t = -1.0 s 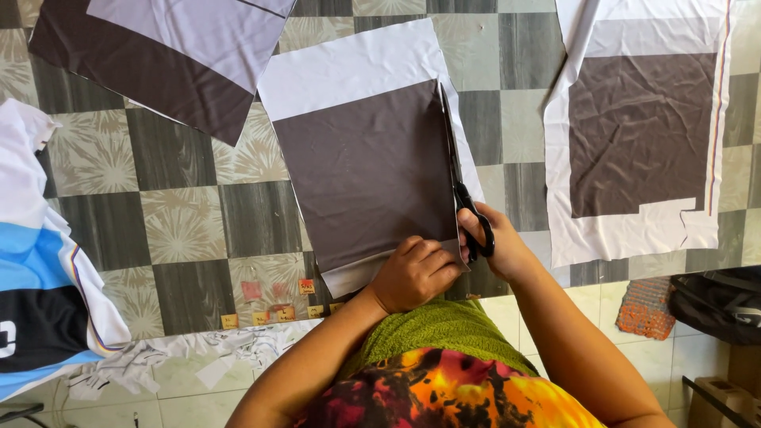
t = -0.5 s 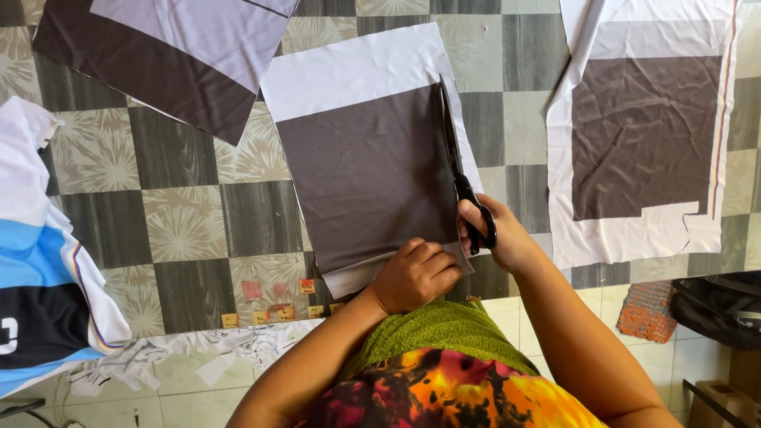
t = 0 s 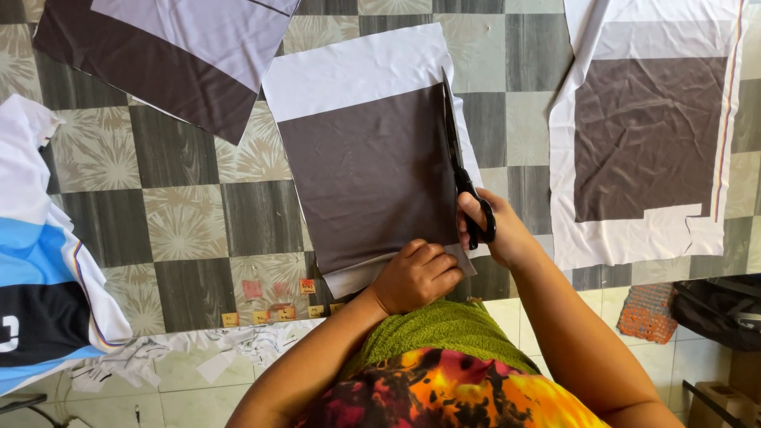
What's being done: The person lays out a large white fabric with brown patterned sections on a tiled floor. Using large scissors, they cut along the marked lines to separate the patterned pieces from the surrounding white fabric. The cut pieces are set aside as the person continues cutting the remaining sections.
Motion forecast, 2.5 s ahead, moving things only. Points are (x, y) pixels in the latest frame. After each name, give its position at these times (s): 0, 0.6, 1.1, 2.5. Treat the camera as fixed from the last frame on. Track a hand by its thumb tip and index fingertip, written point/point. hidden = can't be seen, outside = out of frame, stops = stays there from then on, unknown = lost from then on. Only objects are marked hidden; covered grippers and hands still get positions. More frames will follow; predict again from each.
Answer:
large black-handled scissors: (460, 174) (462, 162) (469, 143) (590, 326)
brown and white fabric panel: (370, 163) (370, 163) (372, 162) (363, 230)
left hand: (459, 276)/(456, 275) (460, 276)/(456, 274) (461, 270)/(456, 255) (458, 263)/(456, 255)
right hand: (460, 191)/(458, 209) (459, 178)/(457, 199) (463, 161)/(468, 180) (611, 368)/(621, 358)

